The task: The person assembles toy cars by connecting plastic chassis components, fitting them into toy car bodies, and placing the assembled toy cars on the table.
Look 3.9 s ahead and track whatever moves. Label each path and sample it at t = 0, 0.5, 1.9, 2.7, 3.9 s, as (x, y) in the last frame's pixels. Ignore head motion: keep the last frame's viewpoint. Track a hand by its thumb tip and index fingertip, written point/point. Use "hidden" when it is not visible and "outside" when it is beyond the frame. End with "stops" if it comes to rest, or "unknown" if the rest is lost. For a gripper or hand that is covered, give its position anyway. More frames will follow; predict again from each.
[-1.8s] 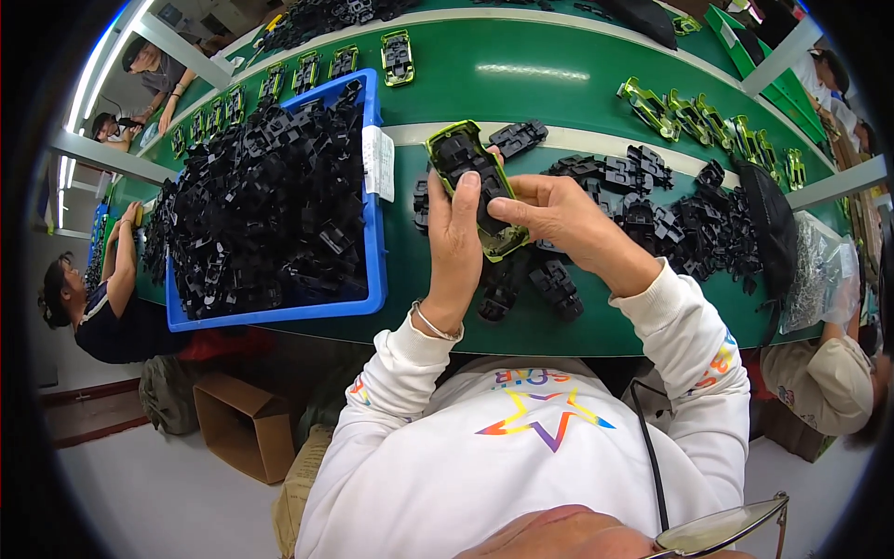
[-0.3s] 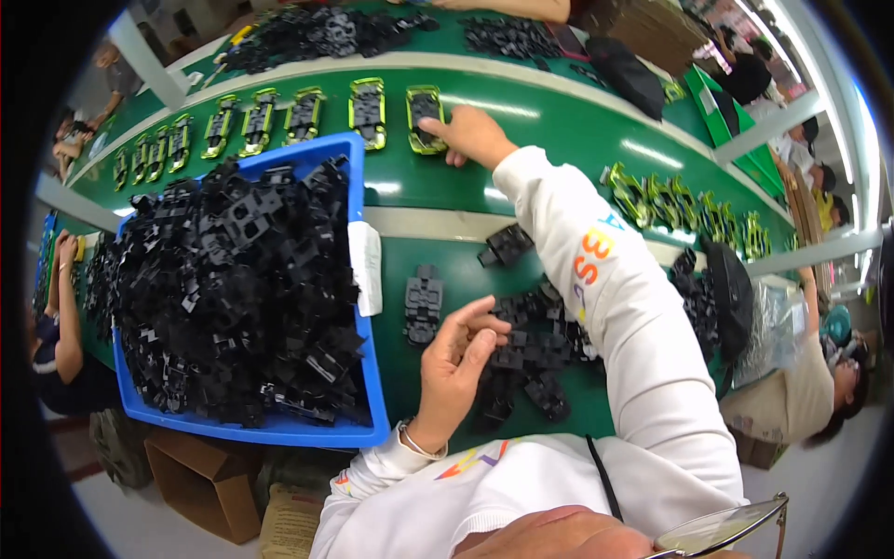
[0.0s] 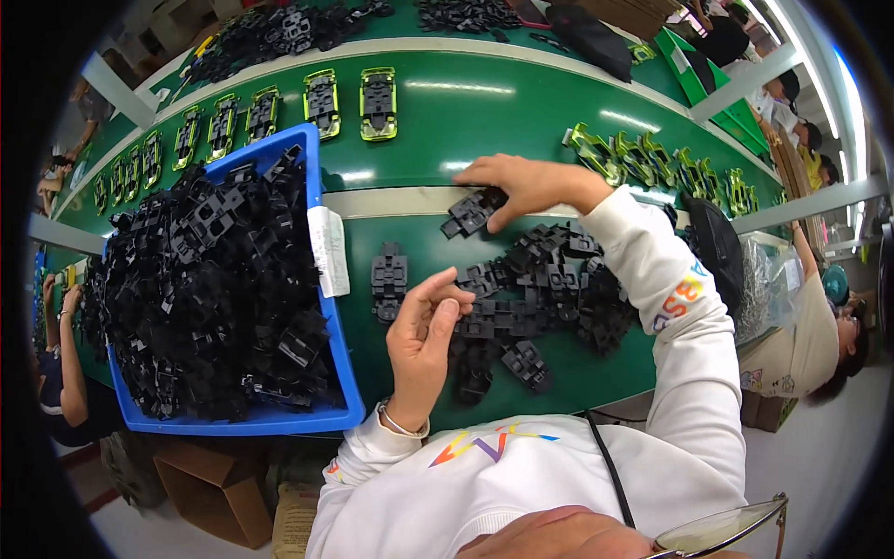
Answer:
green toy car body: (594, 151) (594, 151) (375, 293) (391, 280) (418, 271)
black plastic chassis: (474, 212) (479, 218) (441, 217) (413, 187) (489, 313)
left hand: (451, 305)/(450, 272) (477, 261)/(443, 219) (358, 298)/(410, 271) (359, 296)/(392, 262) (370, 306)/(426, 254)
right hand: (487, 220)/(454, 174) (497, 231)/(470, 198) (446, 220)/(430, 203) (414, 201)/(421, 150) (493, 337)/(506, 270)

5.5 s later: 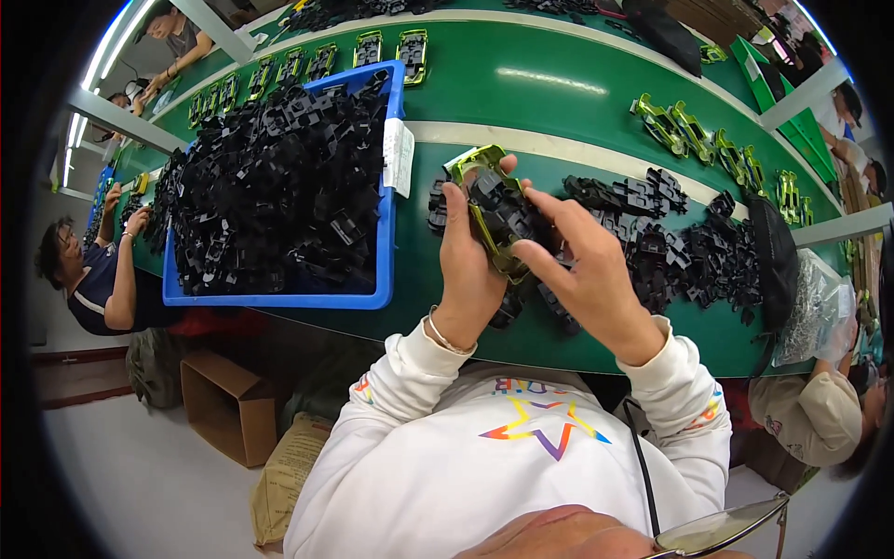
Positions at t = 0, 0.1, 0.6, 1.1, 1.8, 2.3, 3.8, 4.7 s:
green toy car body: (496, 211) (492, 211) (492, 204) (492, 201) (488, 213) (499, 203) (439, 50) (439, 50)
black plastic chassis: (503, 210) (499, 212) (494, 204) (492, 200) (483, 204) (495, 195) (438, 47) (438, 47)
green toy car body: (659, 126) (659, 126) (659, 126) (659, 126) (659, 126) (659, 126) (659, 126) (517, 147)
left hand: (437, 187)/(493, 161) (435, 191)/(489, 163) (431, 199)/(489, 166) (443, 197)/(490, 167) (477, 202)/(476, 156) (497, 197)/(487, 158) (477, 202)/(475, 172) (538, 153)/(519, 132)
right hand: (520, 250)/(534, 194) (508, 253)/(526, 195) (493, 256)/(512, 192) (512, 253)/(508, 193) (517, 212)/(510, 203) (513, 208)/(508, 221) (533, 85)/(551, 52) (557, 164)/(554, 101)

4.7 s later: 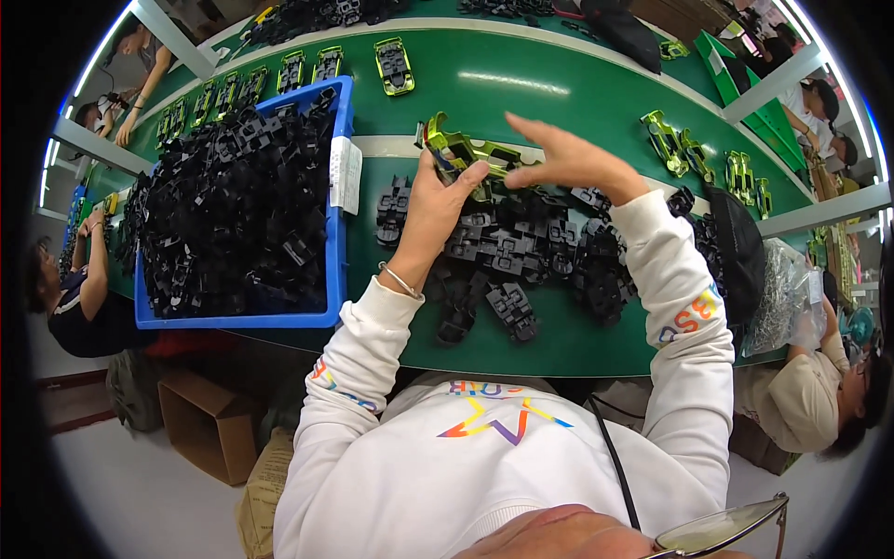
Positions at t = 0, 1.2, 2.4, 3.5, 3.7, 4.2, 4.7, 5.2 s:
green toy car body: (468, 157) (404, 230) (417, 227) (459, 251) (454, 251) (460, 207) (462, 206) (439, 142)
black plastic chassis: hidden (530, 202) (418, 222) (456, 241) (454, 241) (460, 197) (461, 195) (433, 131)
left hand: (482, 164)/(465, 143) (356, 206)/(400, 185) (360, 223)/(423, 189) (455, 234)/(448, 180) (457, 228)/(456, 187) (460, 217)/(471, 195) (464, 216)/(468, 193) (440, 185)/(414, 157)
right hand: (505, 172)/(502, 109) (553, 217)/(556, 190) (465, 272)/(445, 225) (465, 186)/(465, 164) (452, 194)/(452, 195) (468, 190)/(463, 182) (466, 200)/(464, 195) (442, 136)/(443, 144)

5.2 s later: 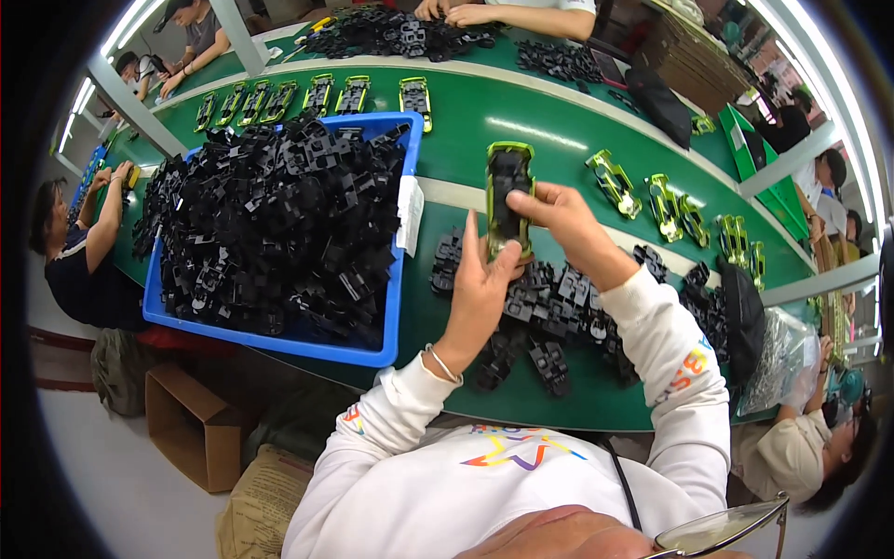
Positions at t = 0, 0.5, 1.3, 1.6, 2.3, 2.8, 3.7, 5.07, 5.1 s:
green toy car body: (510, 203) (488, 120) stops
black plastic chassis: (510, 193) (488, 117) stops
green toy car body: (613, 183) (613, 183) (566, 201) (510, 273) (490, 279) (482, 263) (491, 277) (513, 274) (513, 274)
black plastic chassis: hidden hidden (626, 269) (610, 257) (568, 224) (552, 214) (500, 276) (519, 270) (519, 269)
left hand: (510, 246)/(481, 211) (510, 267)/(489, 224) (518, 247)/(511, 215) (485, 253)/(511, 241) (459, 257)/(497, 252) (452, 242)/(487, 238) (442, 259)/(496, 244) (514, 272)/(514, 242) (513, 269)/(514, 241)
right hand: (510, 197)/(506, 203) (483, 116)/(500, 127) (564, 217)/(572, 176) (600, 256)/(613, 220) (577, 235)/(561, 220) (551, 233)/(571, 210) (507, 313)/(527, 258) (526, 282)/(511, 286) (525, 281)/(511, 286)

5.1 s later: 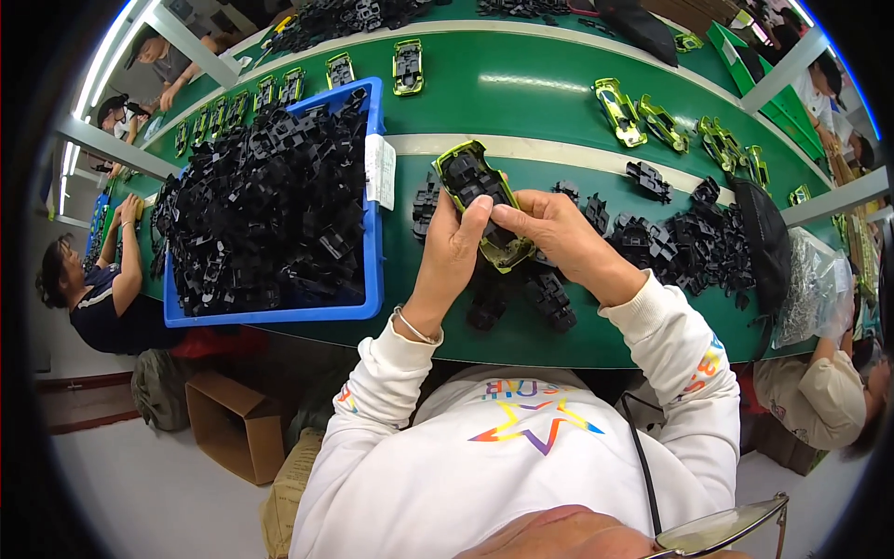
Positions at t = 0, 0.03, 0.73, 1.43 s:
green toy car body: (483, 204) (483, 204) (488, 184) (470, 69)
black plastic chassis: (479, 194) (479, 194) (483, 173) (467, 62)
left hand: (482, 201)/(482, 173) (481, 198)/(482, 172) (488, 181)/(481, 158) (464, 191)/(450, 161)
right hand: (495, 208)/(488, 217) (495, 208)/(487, 217) (494, 194)/(493, 198) (468, 73)/(482, 76)

